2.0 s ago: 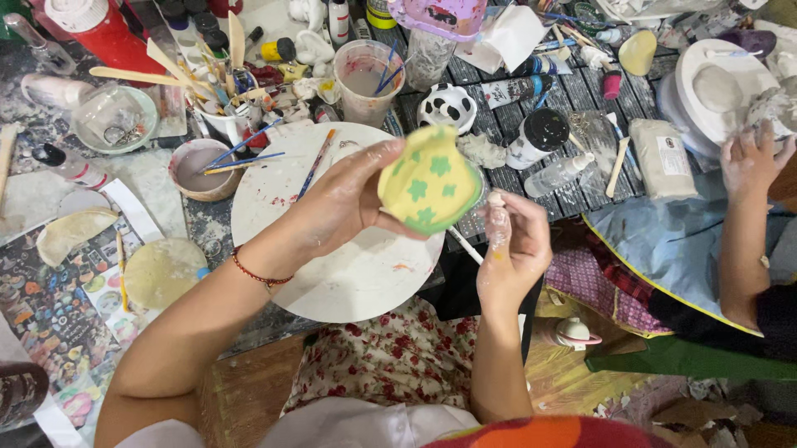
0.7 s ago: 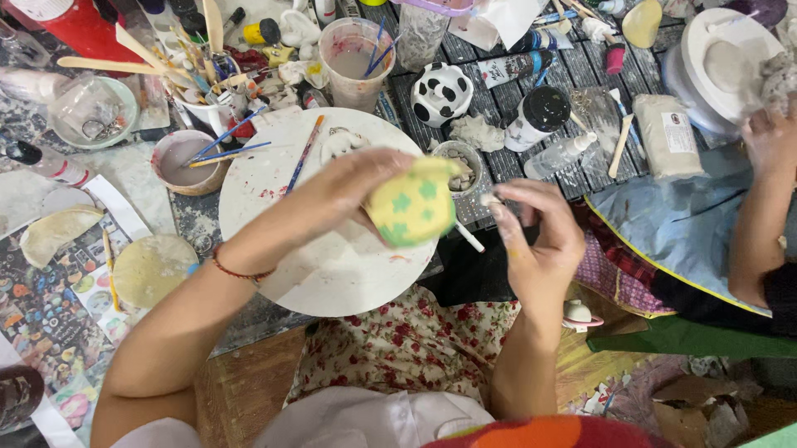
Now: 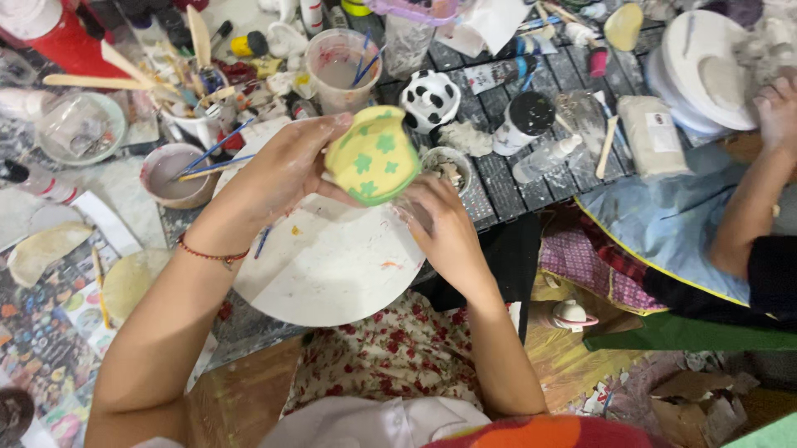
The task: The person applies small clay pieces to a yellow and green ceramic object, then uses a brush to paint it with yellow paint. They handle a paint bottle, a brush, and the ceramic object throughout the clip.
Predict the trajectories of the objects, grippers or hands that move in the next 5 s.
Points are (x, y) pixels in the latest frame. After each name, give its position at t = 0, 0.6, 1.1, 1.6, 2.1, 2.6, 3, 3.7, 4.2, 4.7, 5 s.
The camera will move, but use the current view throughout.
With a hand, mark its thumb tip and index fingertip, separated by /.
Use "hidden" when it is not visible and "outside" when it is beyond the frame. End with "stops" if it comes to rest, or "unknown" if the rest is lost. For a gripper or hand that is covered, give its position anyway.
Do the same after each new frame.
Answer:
yellow and green ceramic piece: (371, 157) (377, 160) (381, 224) (358, 244) (354, 237) stops
small clay piece: (398, 207) hidden hidden hidden hidden (368, 166) stops
small yellow paint bottle: (239, 46) (239, 46) (239, 46) (239, 46) (239, 46) (239, 46) (239, 46) (239, 46) (239, 46) (239, 46) (255, 17)
black bottle cap: (257, 44) (257, 44) (257, 44) (257, 44) (257, 44) (257, 44) (257, 44) (257, 44) (257, 44) (257, 44) (273, 9)
left hand: (340, 118)/(373, 140) (355, 123)/(378, 119) (373, 182)/(385, 169) (319, 163)/(321, 147) (136, 88)/(130, 82) outside outside outside outside outside outside
right hand: (404, 215)/(402, 190) (504, 149)/(505, 162) (388, 264)/(393, 155) (368, 284)/(362, 203) (352, 281)/(335, 200) (302, 20)/outside outside outside outside (256, 1)/outside (247, 19)/outside

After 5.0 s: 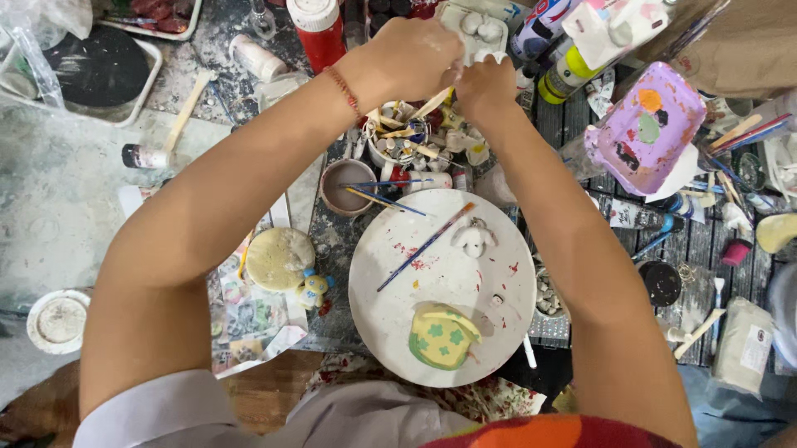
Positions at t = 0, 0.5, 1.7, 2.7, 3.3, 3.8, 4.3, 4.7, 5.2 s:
small yellow paint bottle: (466, 89) (524, 80) (373, 210) (276, 282) (277, 277) (291, 270) (293, 274) (294, 274) (309, 285)
black bottle cap: (484, 91) (553, 76) (377, 185) (271, 268) (272, 262) (287, 255) (290, 260) (292, 259) (310, 271)
purple palette tray: (648, 127) (618, 160) (454, 274) (341, 339) (342, 337) (350, 332) (354, 334) (357, 336) (386, 366)
paint-stained flat brush with orange bristles: (425, 246) (425, 246) (425, 246) (425, 246) (425, 246) (417, 263) (416, 279) (415, 288) (477, 351)
left hand: (452, 76)/(451, 67) (544, 117)/(542, 65) (407, 316)/(398, 297) (298, 336)/(289, 329) (302, 329)/(296, 320) (315, 319)/(308, 314) (318, 324)/(312, 317) (323, 324)/(317, 318) (331, 335)/(325, 311)
right hand: (452, 102)/(463, 69) (631, 101)/(645, 85) (484, 372)/(512, 343) (428, 410)/(444, 401) (414, 371)/(403, 350) (402, 378)/(413, 359) (406, 358)/(421, 361) (414, 350)/(427, 354) (475, 392)/(487, 398)

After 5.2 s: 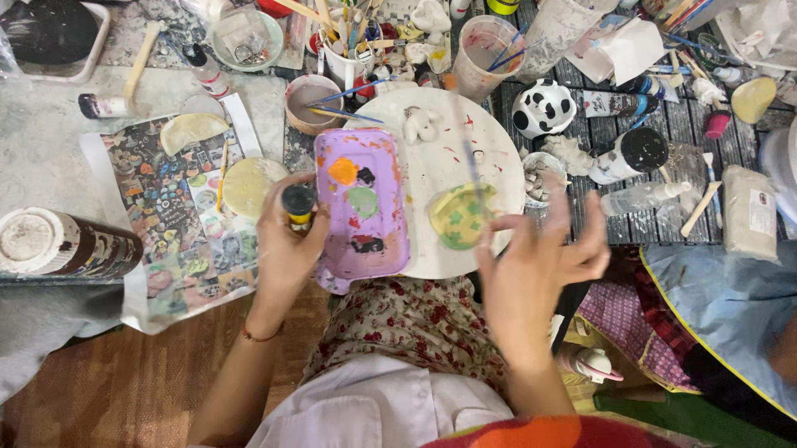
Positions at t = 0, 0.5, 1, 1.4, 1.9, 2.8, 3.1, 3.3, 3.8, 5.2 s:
small yellow paint bottle: (299, 217) (323, 192) (450, 150) (453, 149) (447, 117) (471, 139) (481, 145) (480, 123) (480, 120) (382, 0)
black bottle cap: (298, 199) (322, 177) (476, 140) (476, 144) (472, 113) (500, 135) (517, 143) (551, 139) (508, 169) (501, 167)
paint-stained flat brush with orange bristles: (473, 168) (497, 167) stops
left hand: (322, 210)/(310, 182) (351, 188)/(336, 169) (460, 170)/(457, 155) (458, 177)/(449, 180) (452, 137)/(451, 118) (479, 166)/(463, 146) (497, 177)/(482, 167) (494, 161)/(479, 137) (478, 146)/(481, 125) (393, 29)/outside
right hand: (484, 236)/(497, 236) (512, 221)/(530, 217) (450, 131)/(472, 118) (480, 167)/(470, 130) (458, 128)/(478, 96) (485, 153)/(492, 117) (518, 167)/(513, 126) (534, 153)/(566, 131) (510, 184)/(515, 154) (478, 14)/outside

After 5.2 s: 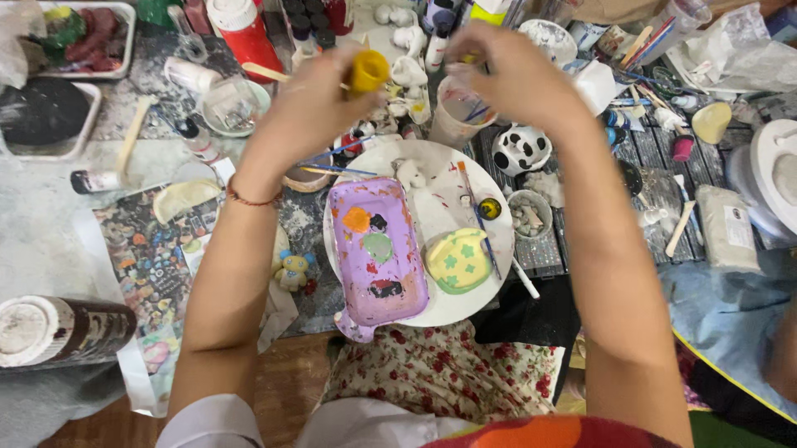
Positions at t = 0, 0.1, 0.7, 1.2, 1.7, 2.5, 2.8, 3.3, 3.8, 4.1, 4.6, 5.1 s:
small yellow paint bottle: (366, 73) (402, 96) (422, 119) (414, 109) (411, 102) (405, 99) (330, 52) (345, 48) (363, 57) (362, 55) (373, 61) (368, 63)
thin blue paintbrush: (481, 107) (481, 107) (482, 100) (519, 76) (530, 87) (521, 109) (463, 105) (478, 112) stops
blue fine-tipped paintbrush: (344, 171) (344, 171) (344, 171) (344, 171) (344, 171) (344, 171) (344, 171) (340, 165) (331, 162) (346, 148) (364, 145) (351, 150)
left hand: (378, 98)/(367, 69) (410, 118)/(404, 89) (433, 141)/(424, 111) (425, 131)/(417, 105) (420, 122)/(406, 89) (426, 118)/(408, 90) (354, 71)/(344, 36) (362, 64)/(341, 32) (371, 78)/(353, 25) (368, 76)/(352, 28) (386, 81)/(367, 39) (382, 83)/(361, 37)
right hand: (455, 77)/(456, 58) (499, 91)/(501, 70) (492, 74)/(498, 76) (558, 44)/(563, 47) (586, 58)/(583, 64) (556, 114)/(559, 113) (470, 85)/(468, 78) (363, 162)/(363, 151) (365, 163)/(369, 152) (382, 141)/(386, 132) (400, 140)/(401, 130) (358, 145)/(362, 135)

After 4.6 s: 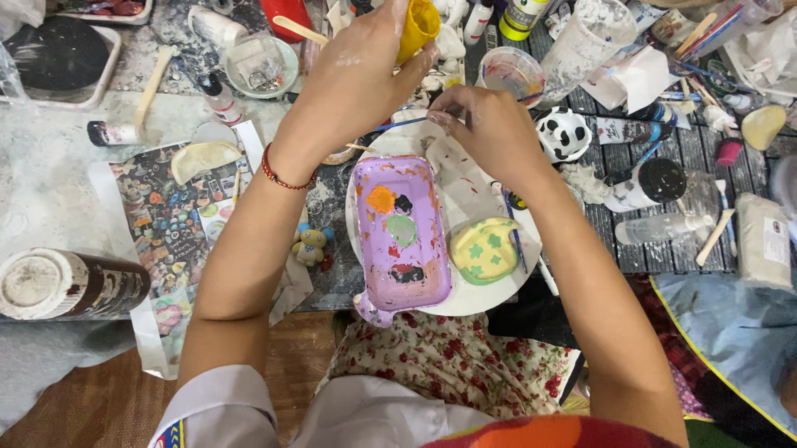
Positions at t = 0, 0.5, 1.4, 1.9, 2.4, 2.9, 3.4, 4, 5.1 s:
small yellow paint bottle: (418, 29) (412, 30) (408, 32) (405, 30) (406, 34) (405, 30) (410, 32) (405, 31) (509, 175)
blue fine-tipped paintbrush: (401, 123) (385, 128) (360, 135) (362, 130) (363, 126) (360, 125) (360, 129) hidden (643, 266)
left hand: (429, 53)/(414, 2) (425, 55)/outside (422, 54)/outside (425, 57)/(395, 15) (425, 56)/(395, 20) (417, 52)/(390, 9) (415, 54)/outside (416, 53)/(391, 3) (523, 207)/(522, 179)
right hand: (434, 121)/(437, 109) (387, 121)/(392, 111) (387, 122)/(395, 112) (379, 125)/(389, 114) (386, 127)/(394, 121) (380, 133)/(379, 117) (387, 131)/(393, 125) (376, 129)/(378, 119) (650, 308)/(644, 301)

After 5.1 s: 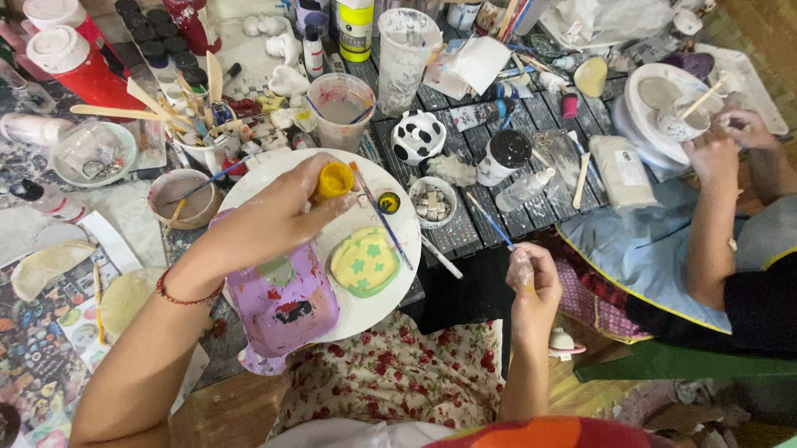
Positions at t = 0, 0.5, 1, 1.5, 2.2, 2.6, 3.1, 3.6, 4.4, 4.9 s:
small yellow paint bottle: (333, 182) (482, 253) (486, 229) (489, 211) (489, 211) (489, 211) (489, 211) (489, 211) (489, 211) hidden
blue fine-tipped paintbrush: (491, 221) (535, 229) (570, 243) (543, 235) (349, 217) (337, 210) (459, 211) (470, 181) (478, 152) (461, 160)
crumpled paint-stained tissue: (293, 118) (293, 118) (293, 118) (293, 118) (293, 118) (293, 118) (293, 118) (293, 118) (300, 100) (297, 96)
left hand: (353, 205)/(347, 182) (472, 263)/(485, 247) (482, 225)/(495, 206) (480, 268)/(488, 247) (214, 271)/(185, 240) (245, 259)/(233, 225) (183, 275)/(179, 254) (293, 159)/(300, 152) (298, 136)/(292, 114) (309, 162)/(297, 107)
right hand: (520, 255)/(515, 251) (552, 271)/(550, 268) (578, 286)/(578, 281) (554, 272)/(549, 269) (391, 244)/(393, 234) (380, 238)/(383, 229) (480, 241)/(483, 237) (509, 210)/(508, 207) (506, 179)/(506, 174) (483, 199)/(485, 192)

